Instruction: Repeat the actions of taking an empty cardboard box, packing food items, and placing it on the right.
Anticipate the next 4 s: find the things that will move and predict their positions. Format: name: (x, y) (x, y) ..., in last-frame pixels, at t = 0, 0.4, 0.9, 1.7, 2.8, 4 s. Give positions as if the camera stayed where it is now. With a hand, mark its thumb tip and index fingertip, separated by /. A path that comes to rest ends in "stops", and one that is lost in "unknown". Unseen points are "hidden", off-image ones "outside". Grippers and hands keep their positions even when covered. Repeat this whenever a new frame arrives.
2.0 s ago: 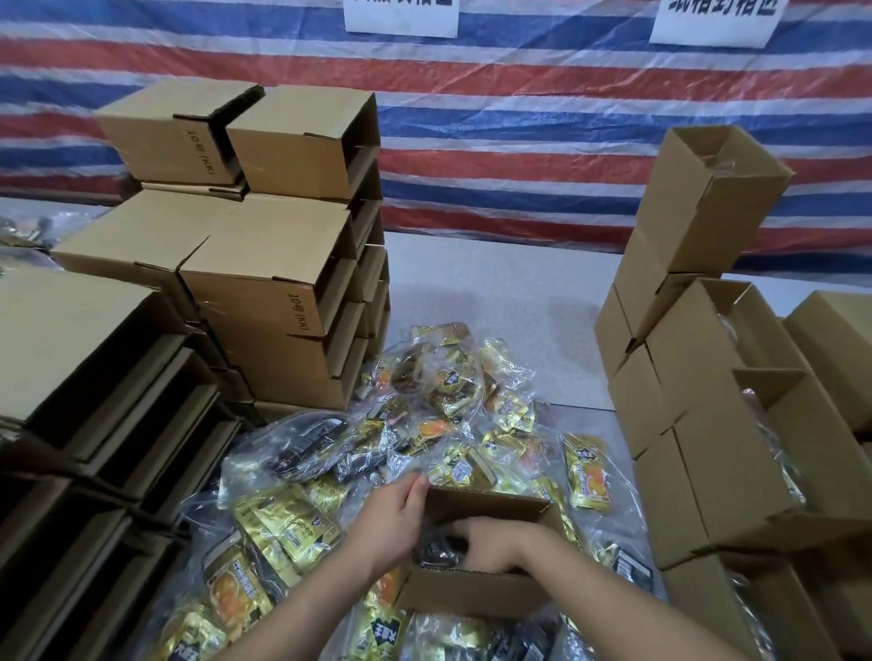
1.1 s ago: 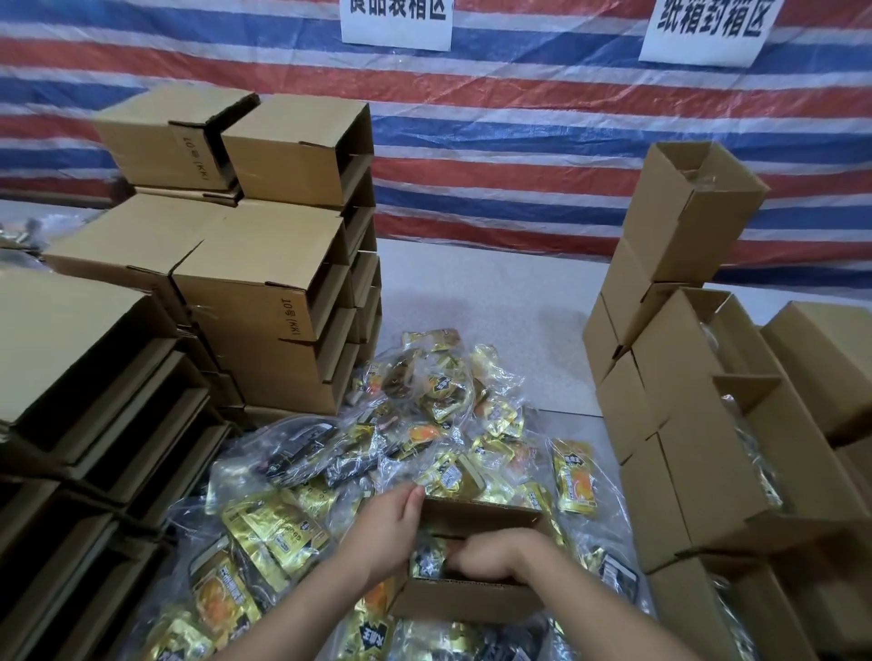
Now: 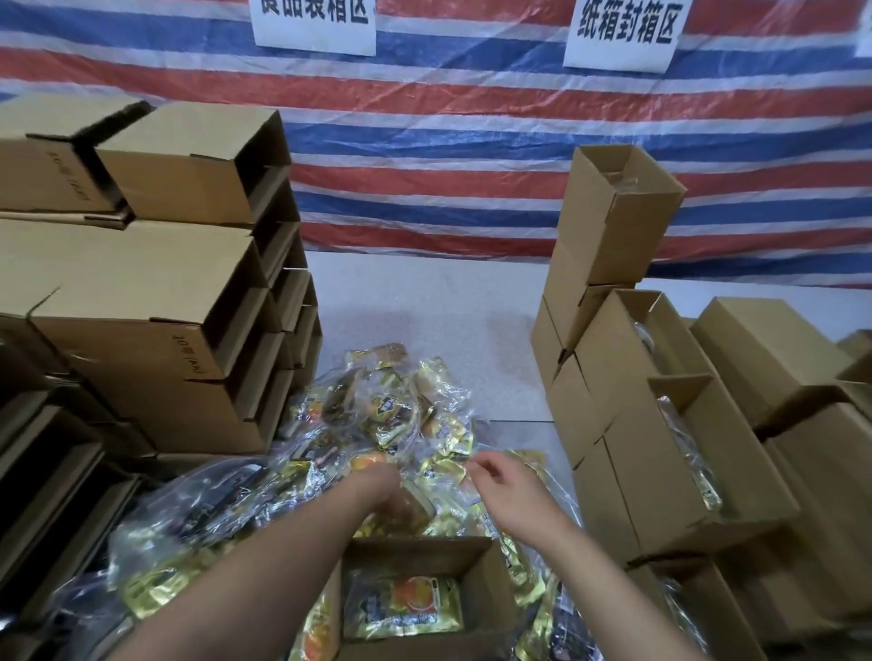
open cardboard box: (425, 604) (425, 604) (425, 604) (425, 604) (422, 622) (424, 618)
clear bag of gold snack packets: (402, 504) (400, 506) (374, 431) (469, 343) (401, 597) (377, 618)
left hand: (407, 510)/(392, 479) (389, 527)/(380, 515) (393, 432)/(373, 404) (403, 289)/(466, 329) (370, 520)/(378, 559) (363, 535)/(374, 564)
right hand: (467, 462)/(460, 473) (465, 474)/(455, 486) (444, 435)/(440, 431) (423, 354)/(454, 328) (403, 634)/(404, 598) (381, 596)/(383, 616)

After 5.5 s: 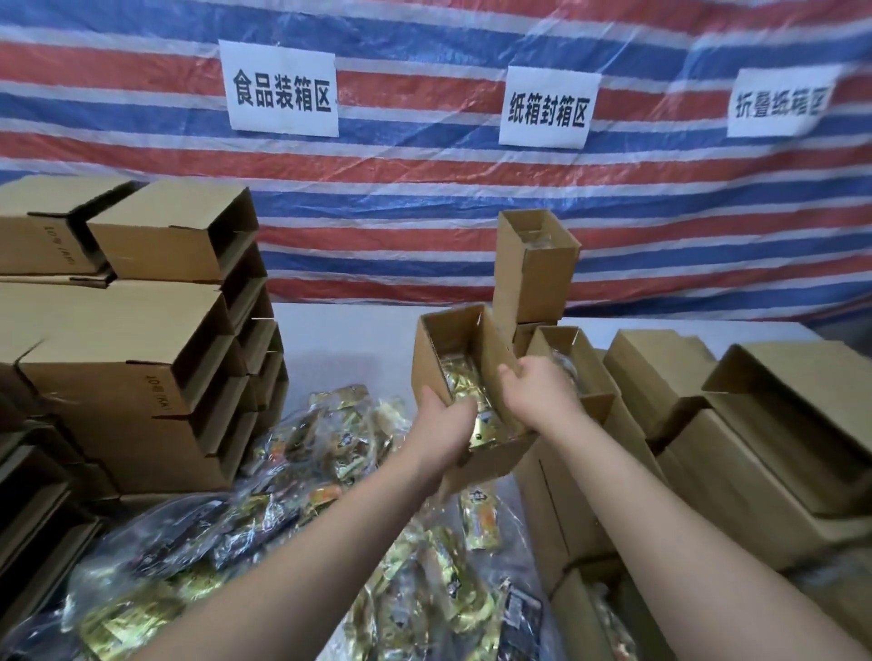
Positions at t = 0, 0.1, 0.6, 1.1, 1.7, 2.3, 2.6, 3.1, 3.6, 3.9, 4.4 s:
open cardboard box: (471, 398) (496, 375) (602, 320) (599, 320) (596, 326) (601, 327) (585, 336) stops
open cardboard box: (177, 229) (177, 229) (177, 229) (177, 229) (177, 229) (177, 229) (177, 229) (177, 229) (188, 233) (188, 234) (249, 203)
left hand: (466, 400)/(454, 395) (484, 373)/(468, 367) (601, 299)/(604, 314) (599, 297)/(603, 308) (601, 295)/(580, 310) (599, 273)/(562, 297) (540, 260)/(533, 275) (279, 252)/(276, 253) (232, 240)/(195, 202) (203, 228)/(200, 207) (163, 117)/(198, 119)
right hand: (503, 362)/(508, 374) (531, 351)/(532, 357) (648, 295)/(635, 302) (646, 292)/(638, 290) (640, 294)/(635, 292) (654, 275)/(658, 277) (576, 232)/(571, 242) (316, 239)/(305, 241) (240, 242)/(262, 219) (257, 230)/(274, 211) (286, 139)/(300, 96)

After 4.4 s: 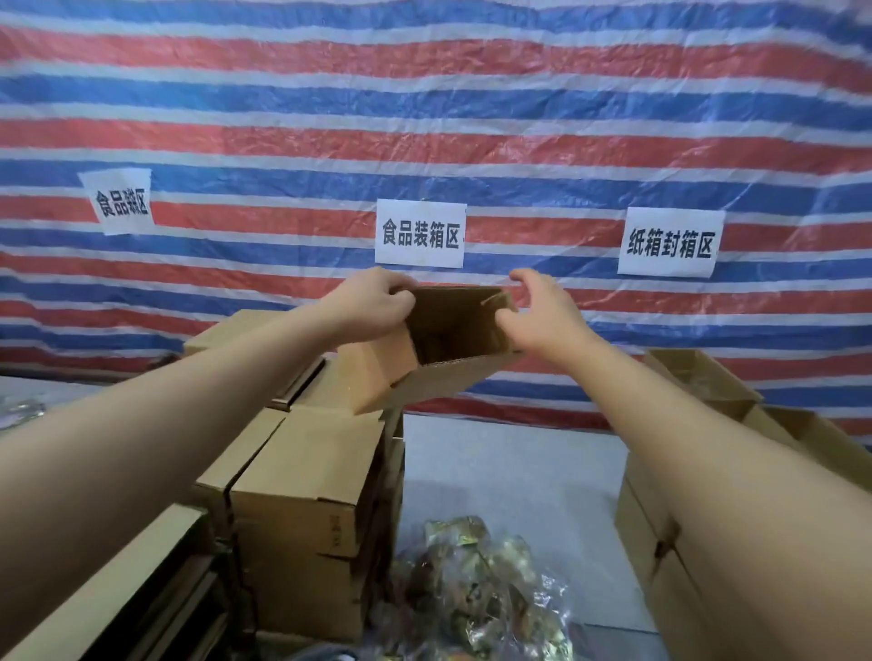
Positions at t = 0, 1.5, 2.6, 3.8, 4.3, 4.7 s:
open cardboard box: (429, 346) outside outside outside stops
left hand: (407, 292)/(425, 289) outside outside (429, 607)/(478, 640) (561, 576)/(475, 526) (488, 565)/(509, 599)
right hand: (500, 307)/(509, 269) outside outside (530, 651)/(520, 640) (589, 625)/(534, 618) (582, 640)/(575, 637)

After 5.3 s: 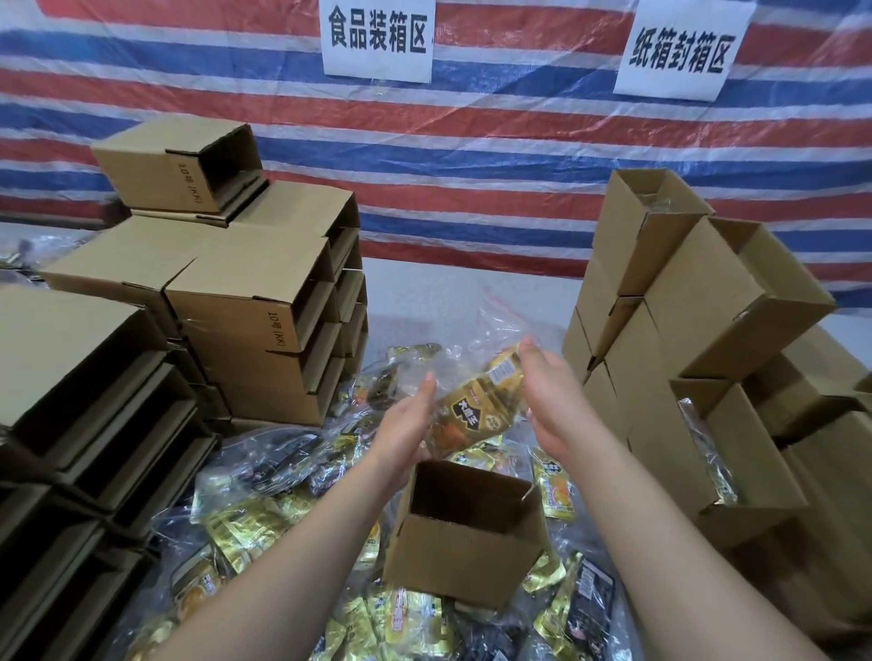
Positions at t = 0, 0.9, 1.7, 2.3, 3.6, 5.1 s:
clear bag of gold snack packets: (476, 398) (525, 401) (438, 521) (424, 531) (459, 532) (459, 532)
clear bag of dark and gold snack packets: (277, 461) (277, 461) (277, 461) (277, 461) (283, 447) (509, 364)
left hand: (433, 370)/(448, 395) (499, 392)/(508, 432) (425, 466)/(432, 467) (416, 475)/(422, 467) (320, 455)/(289, 428) (496, 318)/(516, 334)
right hand: (522, 337)/(496, 358) (516, 379)/(521, 361) (445, 527)/(442, 522) (428, 534)/(433, 554) (477, 438)/(489, 477) (494, 343)/(481, 332)

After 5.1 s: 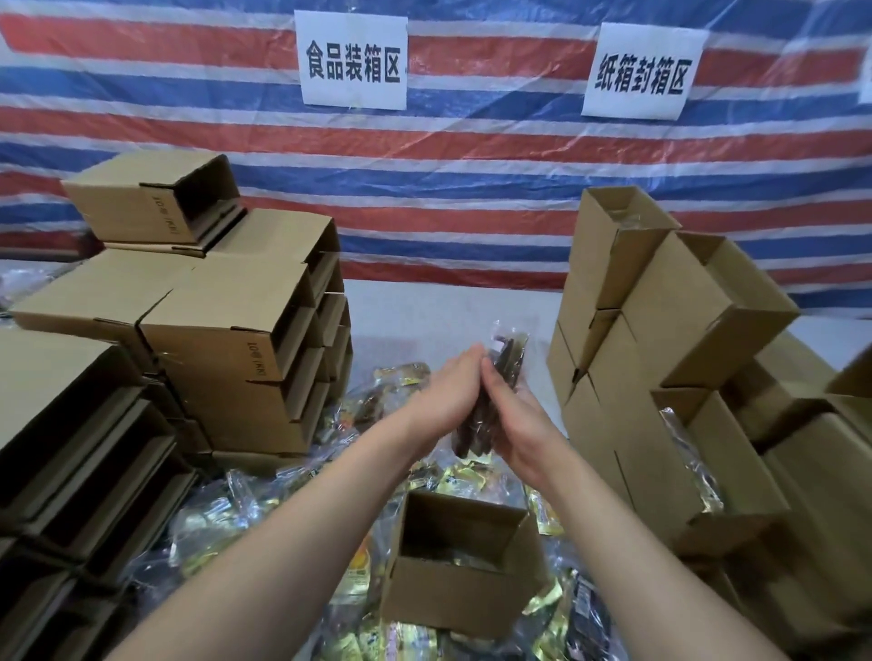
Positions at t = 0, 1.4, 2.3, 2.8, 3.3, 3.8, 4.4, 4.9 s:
open cardboard box: (463, 563) (453, 567) (455, 570) (472, 535) (508, 537) (651, 553) outside outside
clear bag of dark and gold snack packets: (490, 391) (421, 560) (825, 654) stops
left hand: (478, 340)/(499, 355) (411, 494)/(415, 497) (406, 497)/(404, 488) (435, 475)/(389, 467) (483, 523)/(473, 489) (592, 478)/(571, 494) (785, 650)/outside (812, 627)/outside
right hand: (477, 367)/(465, 355) (437, 543)/(446, 571) (469, 520)/(469, 525) (503, 506)/(495, 492) (536, 511)/(534, 514) (664, 516)/(668, 541) outside/(829, 658) outside

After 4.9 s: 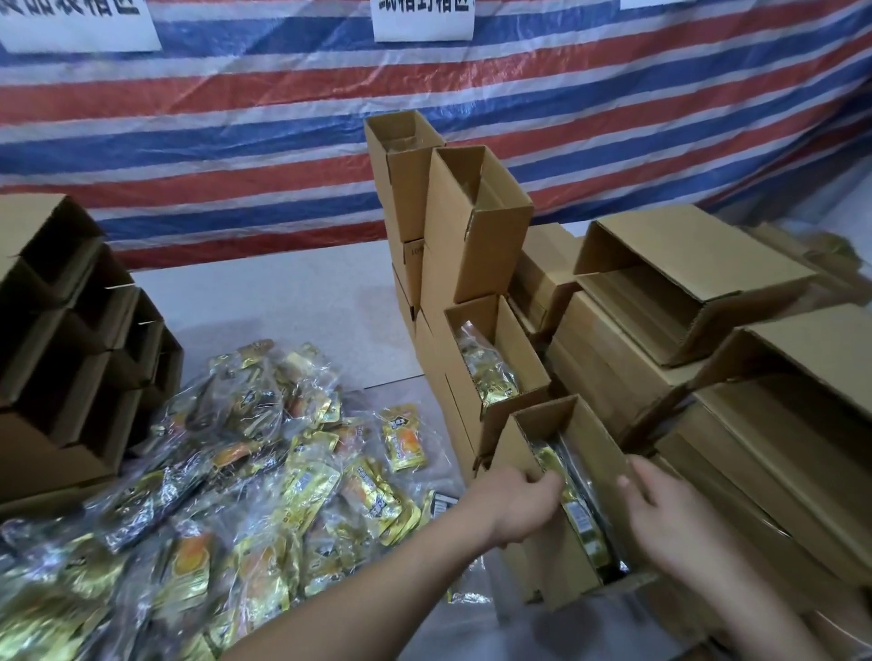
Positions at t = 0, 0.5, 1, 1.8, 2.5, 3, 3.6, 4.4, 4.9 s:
open cardboard box: (570, 497) (563, 483) (561, 485) (498, 482) stops
open cardboard box: outside outside outside outside outside outside outside (258, 474) (296, 567)
left hand: (555, 474)/(544, 514) (546, 453)/(532, 499) (551, 446)/(532, 500) (344, 458)/(328, 494) outside outside outside (181, 426)/(181, 430) (238, 522)/(235, 515)
right hand: (618, 478)/(622, 453) (605, 459)/(602, 444) (595, 453)/(601, 440) (386, 435)/(379, 430) outside outside outside (263, 421)/(285, 419) (307, 515)/(319, 514)

